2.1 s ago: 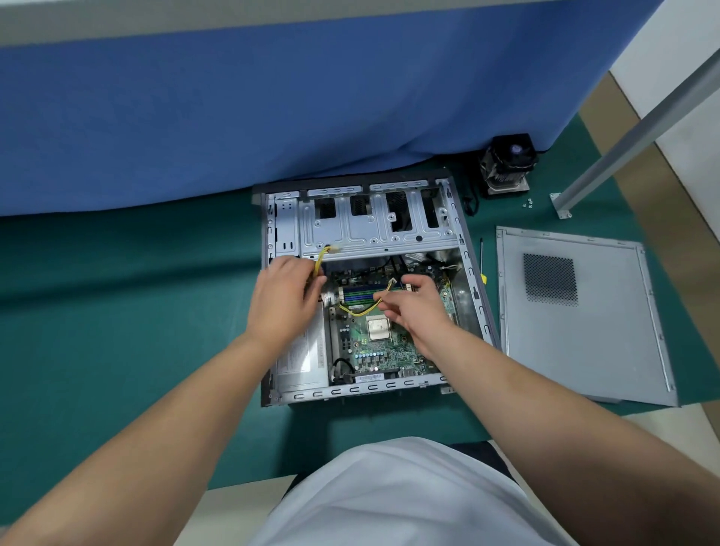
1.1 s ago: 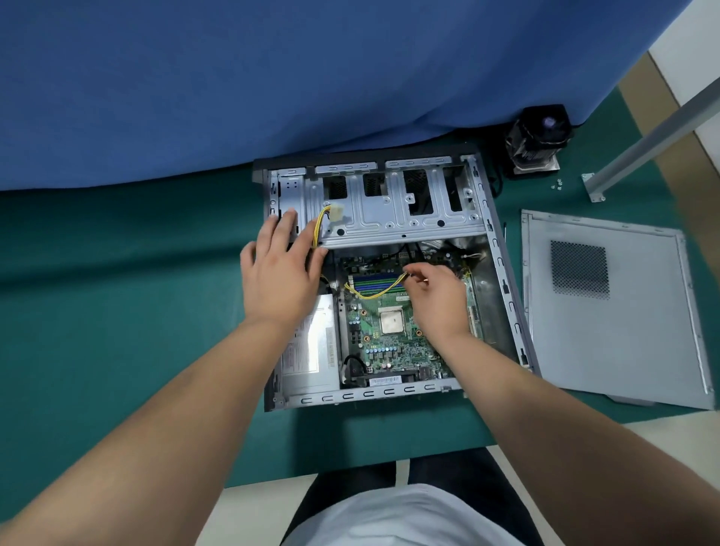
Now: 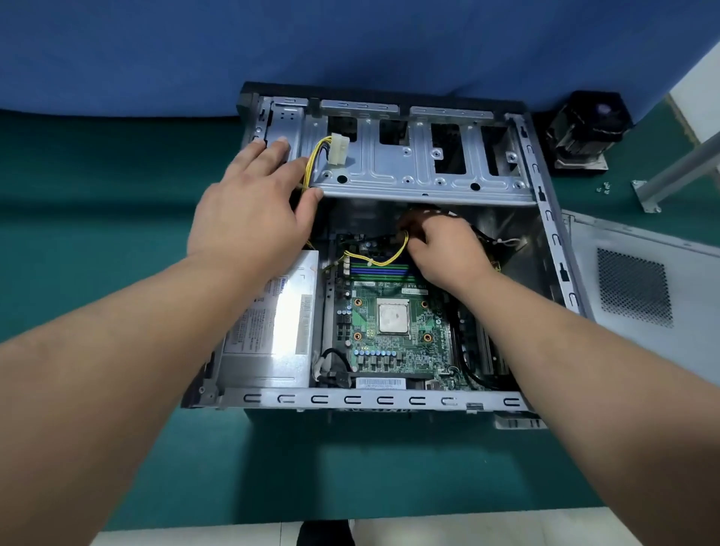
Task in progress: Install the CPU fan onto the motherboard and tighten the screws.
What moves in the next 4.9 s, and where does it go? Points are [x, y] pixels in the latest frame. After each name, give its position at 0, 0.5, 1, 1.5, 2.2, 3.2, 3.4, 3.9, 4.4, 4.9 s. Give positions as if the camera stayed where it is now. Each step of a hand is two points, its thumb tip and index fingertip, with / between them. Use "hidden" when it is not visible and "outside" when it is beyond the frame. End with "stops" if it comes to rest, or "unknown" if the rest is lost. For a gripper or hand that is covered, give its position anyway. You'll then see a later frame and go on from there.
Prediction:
left hand: [310, 186]/[296, 162] [312, 184]/[299, 156] [314, 183]/[301, 158] [314, 184]/[301, 158] [315, 179]/[302, 155] [319, 182]/[309, 155] [324, 184]/[312, 156] [328, 189]/[321, 160] [328, 192]/[323, 163] [333, 193]/[331, 168]
right hand: [414, 238]/[407, 232] [412, 234]/[395, 219] [408, 235]/[393, 221] [407, 234]/[391, 222] [409, 234]/[393, 222] [412, 237]/[389, 226] [408, 249]/[400, 233] [412, 283]/[428, 242] [419, 277]/[433, 236] [434, 261]/[433, 245]

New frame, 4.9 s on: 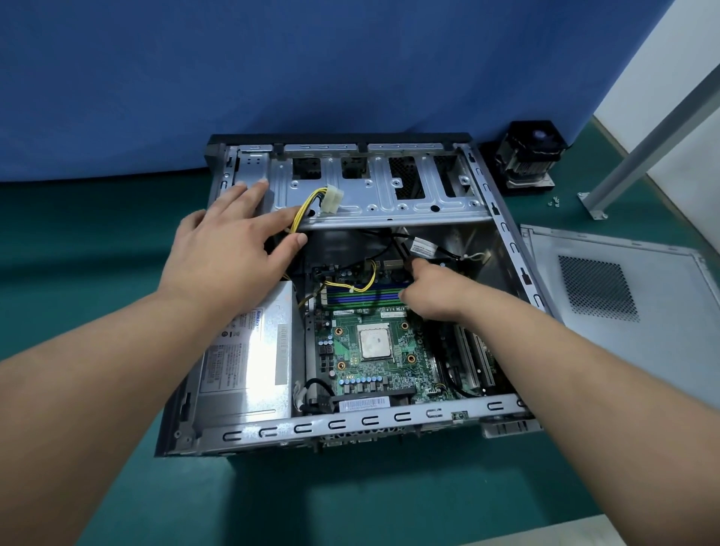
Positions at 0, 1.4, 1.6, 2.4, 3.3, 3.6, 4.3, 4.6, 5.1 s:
yellow cable bundle with large white plug: [306, 203] [346, 236] [365, 264] [370, 276] [372, 276] [374, 279] [372, 278] [373, 281] [369, 285]
left hand: [300, 230]/[298, 208] [322, 249]/[348, 228] [323, 247]/[344, 213] [321, 247]/[341, 211] [321, 247]/[341, 213] [321, 247]/[342, 212] [323, 245]/[343, 211] [321, 246]/[343, 212] [316, 245]/[340, 211]
right hand: [408, 287]/[405, 272] [358, 236]/[358, 223] [392, 264]/[392, 261] [413, 262]/[399, 256] [409, 259]/[386, 250] [411, 262]/[390, 254] [419, 263]/[402, 259] [419, 268]/[404, 265] [415, 286]/[396, 271]

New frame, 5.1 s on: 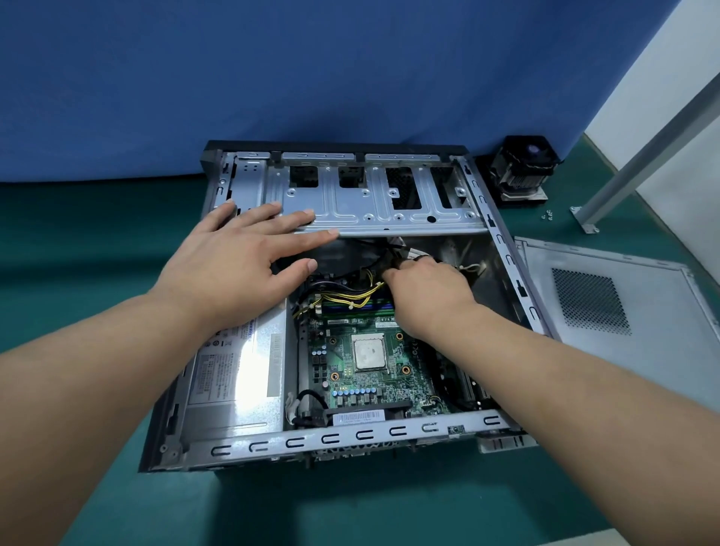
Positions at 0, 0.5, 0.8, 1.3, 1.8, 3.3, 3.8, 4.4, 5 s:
left hand: [313, 252]/[337, 219] [310, 251]/[336, 218] [307, 248]/[335, 218] [297, 247]/[333, 217] [296, 253]/[333, 225] [291, 260]/[329, 231] [292, 258]/[314, 215] [273, 247]/[336, 188] [331, 329]/[345, 297]
right hand: [410, 296]/[391, 281] [413, 306]/[389, 276] [437, 302]/[442, 305] [330, 303]/[321, 285] [323, 284]/[318, 272] [439, 295]/[457, 310] [446, 292]/[451, 298] [503, 277]/[499, 239] [491, 293]/[498, 221]

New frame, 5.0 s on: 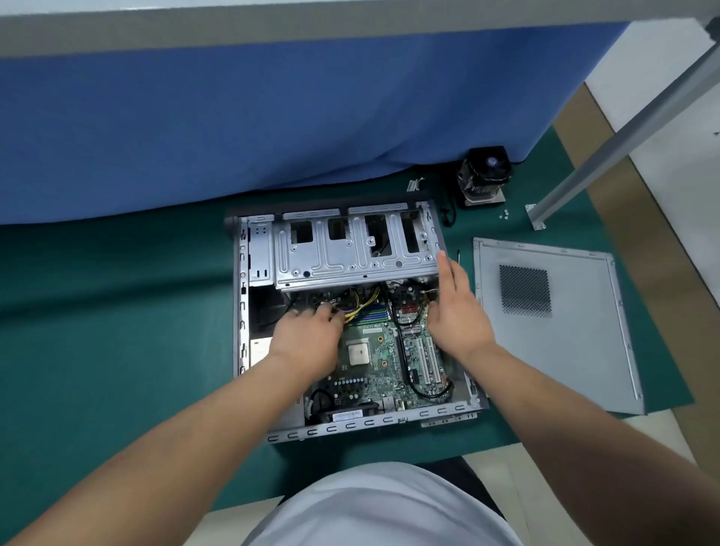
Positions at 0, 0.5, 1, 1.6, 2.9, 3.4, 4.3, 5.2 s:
black CPU fan with heatsink: [485, 172] [485, 172] [485, 172] [485, 172] [484, 171] [483, 173] [383, 248] [331, 303]
left hand: [326, 339]/[335, 311] [310, 323]/[322, 314] [310, 316]/[316, 310] [312, 332]/[324, 308] [369, 217]/[362, 194] [369, 218]/[362, 193] [361, 241]/[364, 242] [346, 326]/[309, 286]
right hand: [436, 306]/[442, 255] [437, 308]/[441, 254] [436, 307]/[440, 253] [435, 307]/[441, 254] [478, 173]/[491, 168] [477, 169]/[495, 169] [386, 281]/[402, 269] [369, 292]/[362, 280]

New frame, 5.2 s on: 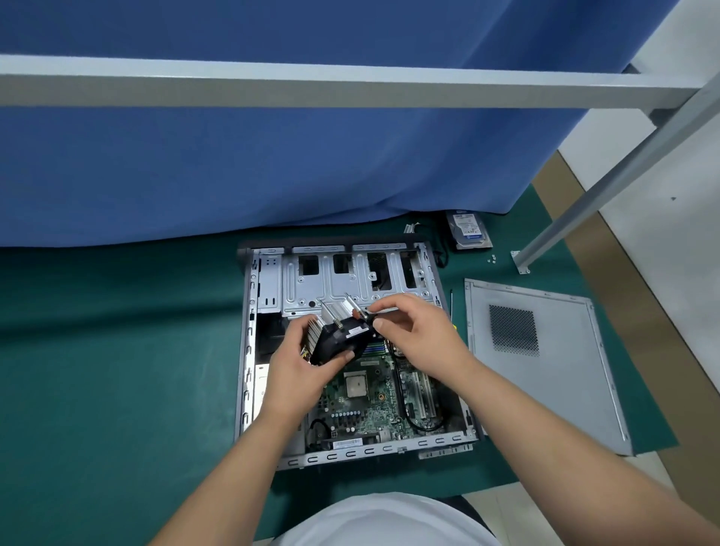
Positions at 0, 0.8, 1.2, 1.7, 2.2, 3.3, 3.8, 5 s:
black CPU fan with heatsink: [340, 332] [319, 321] [290, 291] [321, 319] [358, 335] [363, 363] [357, 371] [347, 377]
left hand: [354, 353]/[323, 314] [332, 327]/[302, 309] [300, 292]/[287, 296] [336, 322]/[314, 311] [352, 347]/[332, 319] [334, 323]/[332, 330] [290, 326]/[293, 321] [291, 325]/[291, 329]
right hand: [377, 322]/[371, 311] [394, 312]/[391, 310] [356, 382]/[354, 385] [363, 340]/[351, 284] [362, 360]/[353, 304] [359, 401]/[352, 331] [353, 407]/[352, 344] [346, 414]/[345, 356]

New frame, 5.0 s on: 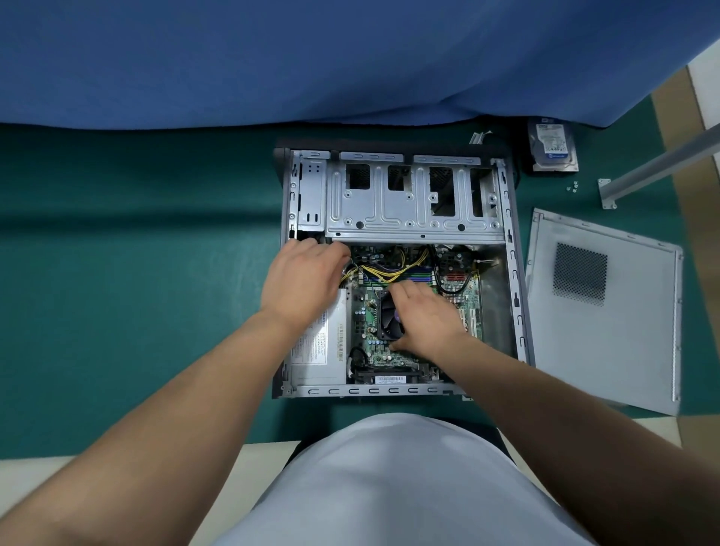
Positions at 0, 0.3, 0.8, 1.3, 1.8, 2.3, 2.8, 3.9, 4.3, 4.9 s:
left hand: [341, 254]/[340, 257] [342, 255]/[341, 257] [341, 257]/[339, 255] [337, 259]/[341, 252] [341, 257]/[343, 251] [412, 332]/[420, 285] [405, 344]/[406, 295] [415, 334]/[425, 296] [400, 341]/[412, 316] [394, 333]/[406, 313]
right hand: [389, 349]/[393, 290] [378, 347]/[390, 285] [372, 296]/[388, 297] [375, 296]/[389, 296] [387, 300]/[396, 281] [461, 303]/[471, 308] stops

